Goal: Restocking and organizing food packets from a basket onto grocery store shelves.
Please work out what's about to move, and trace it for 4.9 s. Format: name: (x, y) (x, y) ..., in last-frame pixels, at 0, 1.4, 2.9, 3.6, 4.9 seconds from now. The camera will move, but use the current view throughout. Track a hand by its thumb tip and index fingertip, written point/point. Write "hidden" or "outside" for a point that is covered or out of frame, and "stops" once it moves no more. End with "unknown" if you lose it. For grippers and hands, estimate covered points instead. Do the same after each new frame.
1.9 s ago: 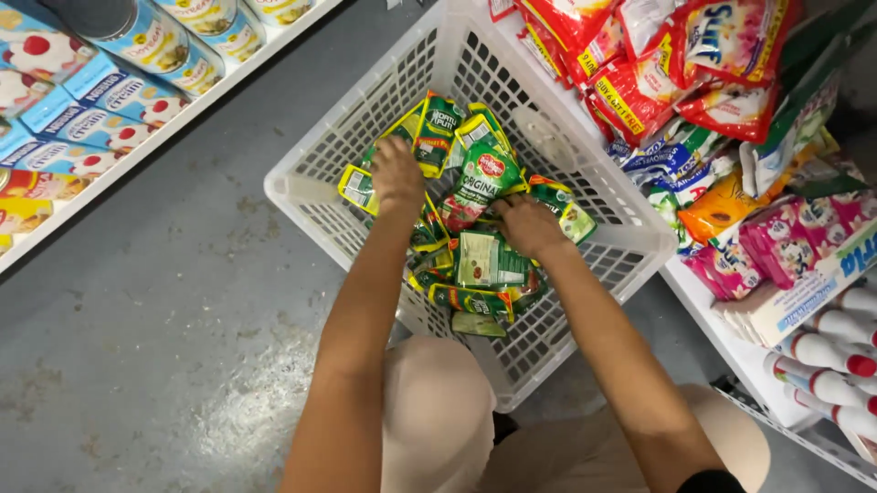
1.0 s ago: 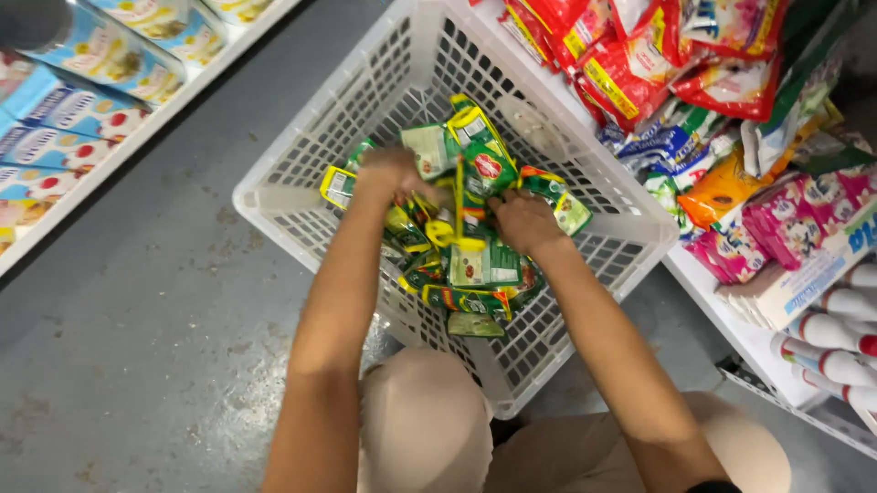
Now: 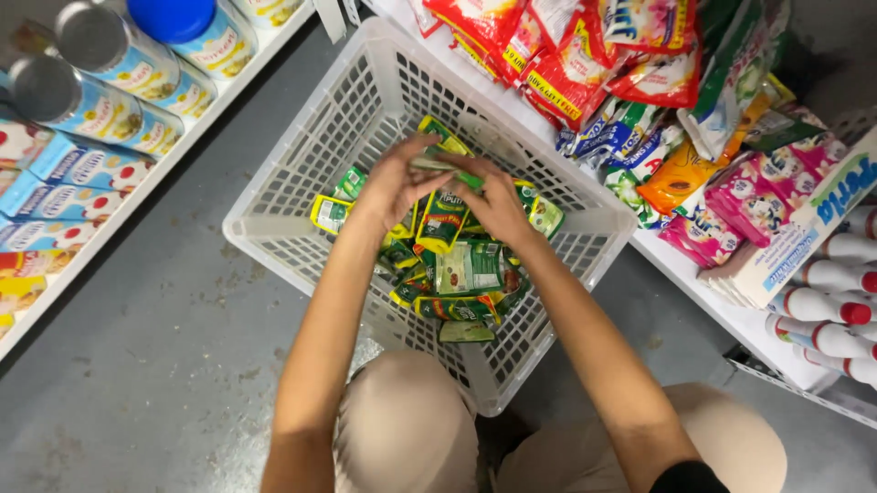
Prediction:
right hand: (444, 184)/(452, 153) (454, 175)/(455, 180) unknown

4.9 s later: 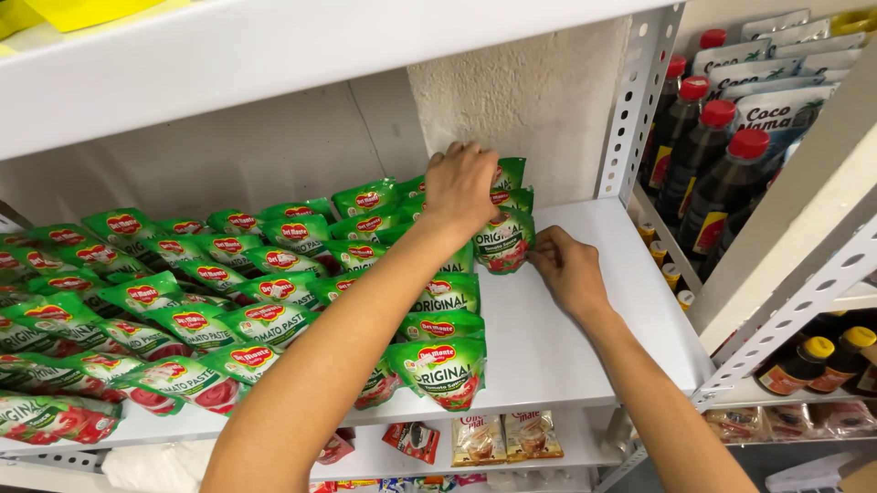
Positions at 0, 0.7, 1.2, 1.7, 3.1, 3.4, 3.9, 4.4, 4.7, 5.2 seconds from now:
small green Del Monte tomato sauce pouch: (502, 240) (504, 237) (500, 233) (493, 221) (493, 235) stops
left hand: (496, 213)/(486, 180) (485, 216)/(494, 164) (492, 240)/(488, 141) (492, 222)/(499, 180) (474, 182)/(485, 156) (472, 180)/(482, 170) (475, 173)/(492, 168) (510, 175)/(509, 165) (516, 169)/(513, 160) (499, 184)/(499, 173)
right hand: (531, 256)/(537, 244) (522, 265)/(545, 255) (517, 279)/(524, 261) (513, 275)/(524, 246) (512, 278)/(530, 267) (512, 274)/(523, 264) stops

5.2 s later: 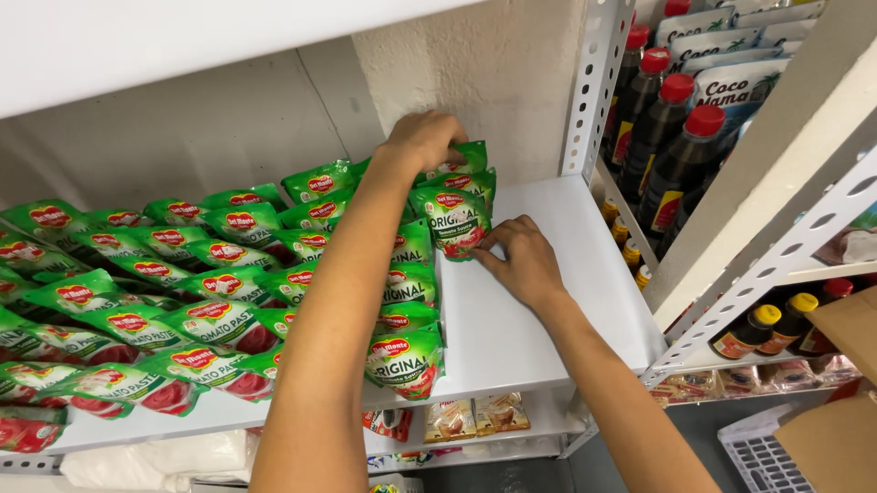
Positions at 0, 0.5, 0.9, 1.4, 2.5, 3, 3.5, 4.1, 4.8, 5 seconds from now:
small green Del Monte tomato sauce pouch: (454, 223) (454, 222) (454, 222) (456, 224) (308, 279) hidden hidden hidden hidden hidden
small green Del Monte tomato sauce pouch: (462, 159) (463, 151) (463, 152) (459, 157) (283, 229) hidden hidden hidden hidden hidden
left hand: (460, 164)/(461, 152) (491, 165)/(465, 131) (446, 185)/(444, 172) (464, 191)/(455, 168) outside outside outside outside outside outside
right hand: (477, 254)/(487, 248) (485, 251)/(498, 240) (491, 245)/(490, 230) (492, 246)/(496, 234) outside outside outside outside outside/(364, 484) outside/(366, 489)

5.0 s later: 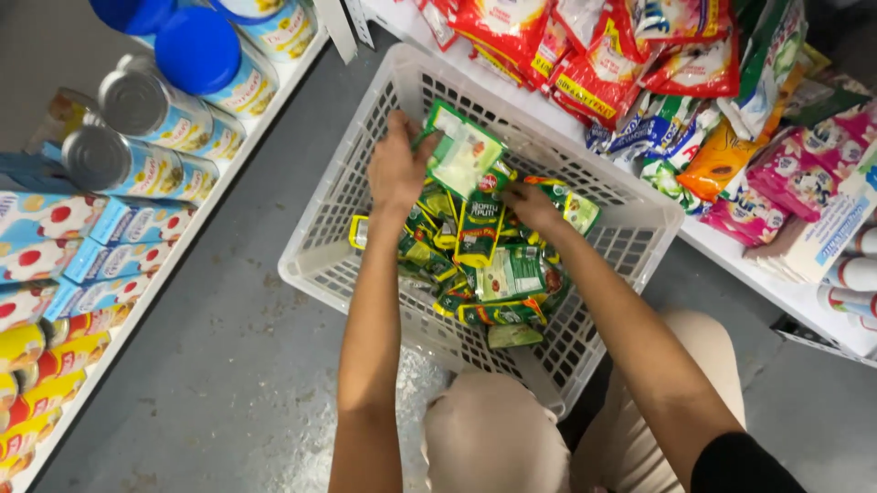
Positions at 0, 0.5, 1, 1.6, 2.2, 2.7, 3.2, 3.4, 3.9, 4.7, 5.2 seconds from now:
large green Del Monte tomato sauce pouch: (491, 185) (491, 185) (478, 193) (497, 184) (488, 212) (514, 327) hidden hidden hidden hidden hidden
green pouch with pale back label: (463, 151) (377, 184) (377, 184) (377, 184) (377, 184) (377, 184) (377, 184) hidden hidden hidden hidden
left hand: (435, 139)/(411, 132) (426, 172)/(436, 140) (461, 201)/(443, 161) (475, 172)/(477, 151) (485, 231)/(488, 209) (519, 300)/(514, 276) unknown
right hand: (501, 196)/(502, 189) (517, 204)/(513, 197) (519, 223)/(526, 178) (509, 209)/(527, 177) (491, 226)/(480, 219) (519, 352)/(507, 294) outside/(685, 390) (860, 446)/(860, 278) unknown

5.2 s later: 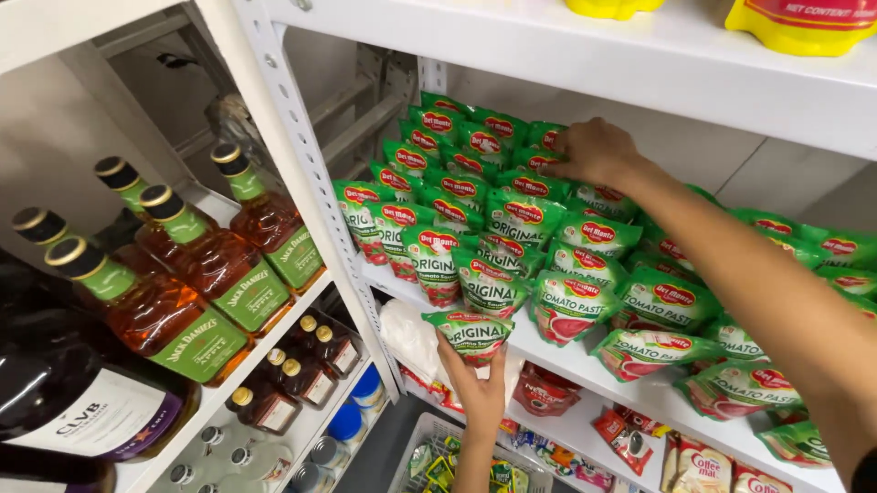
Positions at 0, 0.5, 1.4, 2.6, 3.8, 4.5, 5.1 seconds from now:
large green Del Monte tomato sauce pouch: (473, 336) (483, 325) (484, 318) (483, 316) (482, 315) (484, 312) (493, 303)
large green Del Monte tomato sauce pouch: (550, 138) (549, 132) (563, 139) (571, 139) stops
left hand: (502, 346)/(442, 321) (508, 343)/(447, 314) (507, 340)/(455, 310) (506, 342)/(455, 310) (508, 341)/(460, 310) (506, 340)/(461, 310) (508, 337)/(469, 308)
right hand: (547, 169)/(562, 150) (557, 165)/(556, 144) (556, 171)/(567, 153) (553, 163)/(566, 143) (524, 217)/(520, 189) (513, 251)/(523, 225) (508, 250)/(524, 228)

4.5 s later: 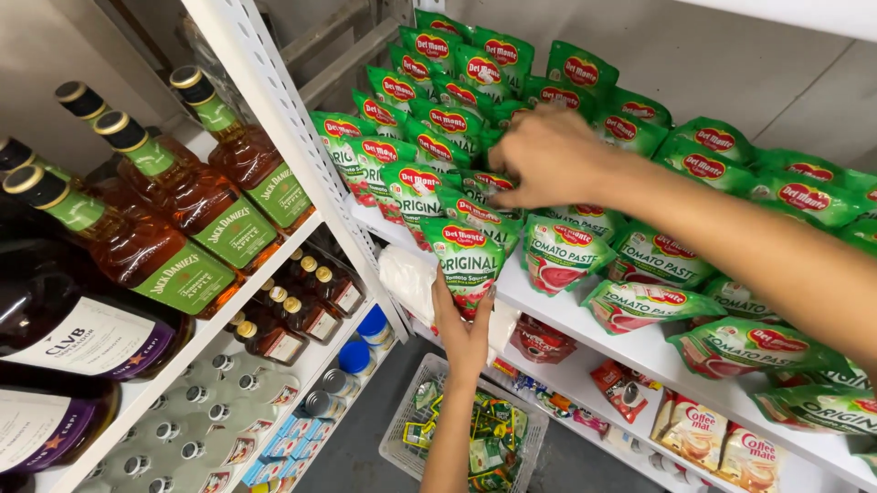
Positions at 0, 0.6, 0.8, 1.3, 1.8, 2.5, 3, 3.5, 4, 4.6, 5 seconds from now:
large green Del Monte tomato sauce pouch: (467, 264) (478, 255) (478, 252) (441, 248) (455, 228) (454, 227) (458, 222) (458, 225) (458, 228) (453, 231) (461, 221)
large green Del Monte tomato sauce pouch: (480, 215) (480, 215) (485, 202) (492, 226) (508, 233) (506, 263) (506, 263) (506, 263) (506, 263) (506, 263) (527, 242)
left hand: (489, 294)/(444, 261) (491, 291)/(452, 259) (488, 289)/(455, 255) (463, 263)/(423, 237) (484, 244)/(412, 211) (491, 243)/(421, 219) (485, 271)/(443, 241) (455, 250)/(408, 221) (444, 252)/(402, 224) (457, 261)/(408, 239) (524, 260)/(453, 237)
right hand: (497, 198)/(510, 169) (488, 196)/(508, 172) (488, 216)/(493, 187) (507, 198)/(509, 192) (513, 215)/(516, 189) (455, 210)/(447, 189) (466, 205)/(468, 190) (465, 211)/(468, 193) (465, 211)/(468, 195) (451, 224)/(454, 176) (533, 217)/(520, 181)

